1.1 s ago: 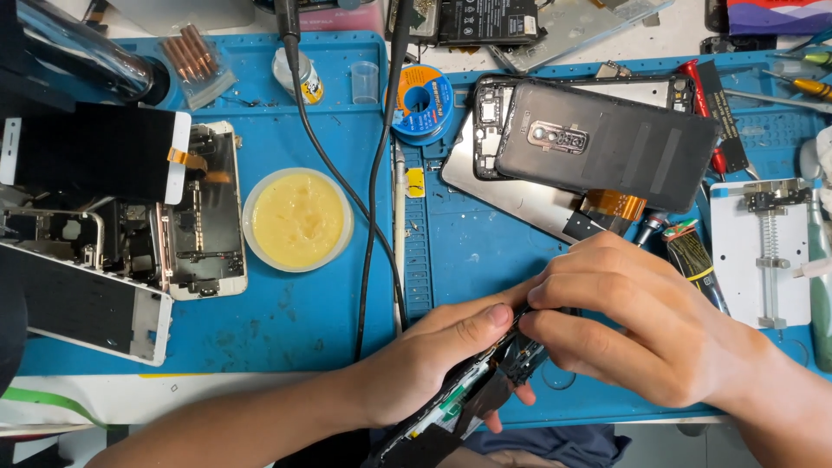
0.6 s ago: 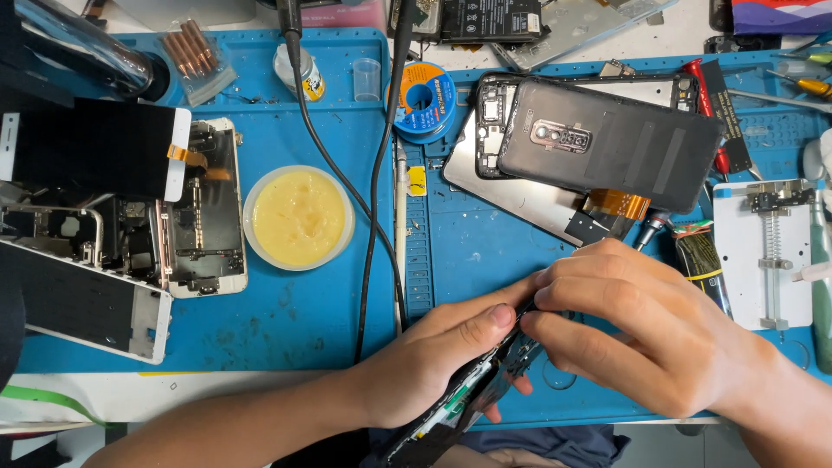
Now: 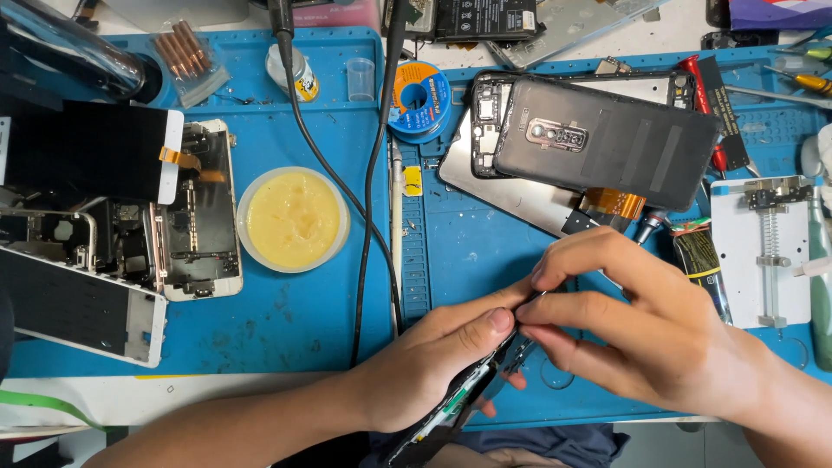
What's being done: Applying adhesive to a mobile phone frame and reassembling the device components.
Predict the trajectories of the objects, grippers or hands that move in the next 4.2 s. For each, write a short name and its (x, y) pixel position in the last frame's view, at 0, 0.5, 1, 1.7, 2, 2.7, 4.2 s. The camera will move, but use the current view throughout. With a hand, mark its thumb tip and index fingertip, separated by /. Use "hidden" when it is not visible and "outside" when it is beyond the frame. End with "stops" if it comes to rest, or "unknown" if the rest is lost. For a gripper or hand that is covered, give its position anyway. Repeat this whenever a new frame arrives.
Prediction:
left hand: (506, 307)/(544, 275) (513, 313)/(561, 306) (505, 307)/(558, 293) (503, 304)/(552, 287) (501, 299)/(553, 301) (501, 304)/(554, 276) (493, 290)/(530, 246)
right hand: (540, 334)/(528, 313) (549, 329)/(530, 320) (569, 337)/(520, 326) (563, 332)/(532, 314) (553, 336)/(517, 318) (565, 331)/(586, 296) (549, 343)/(511, 305)

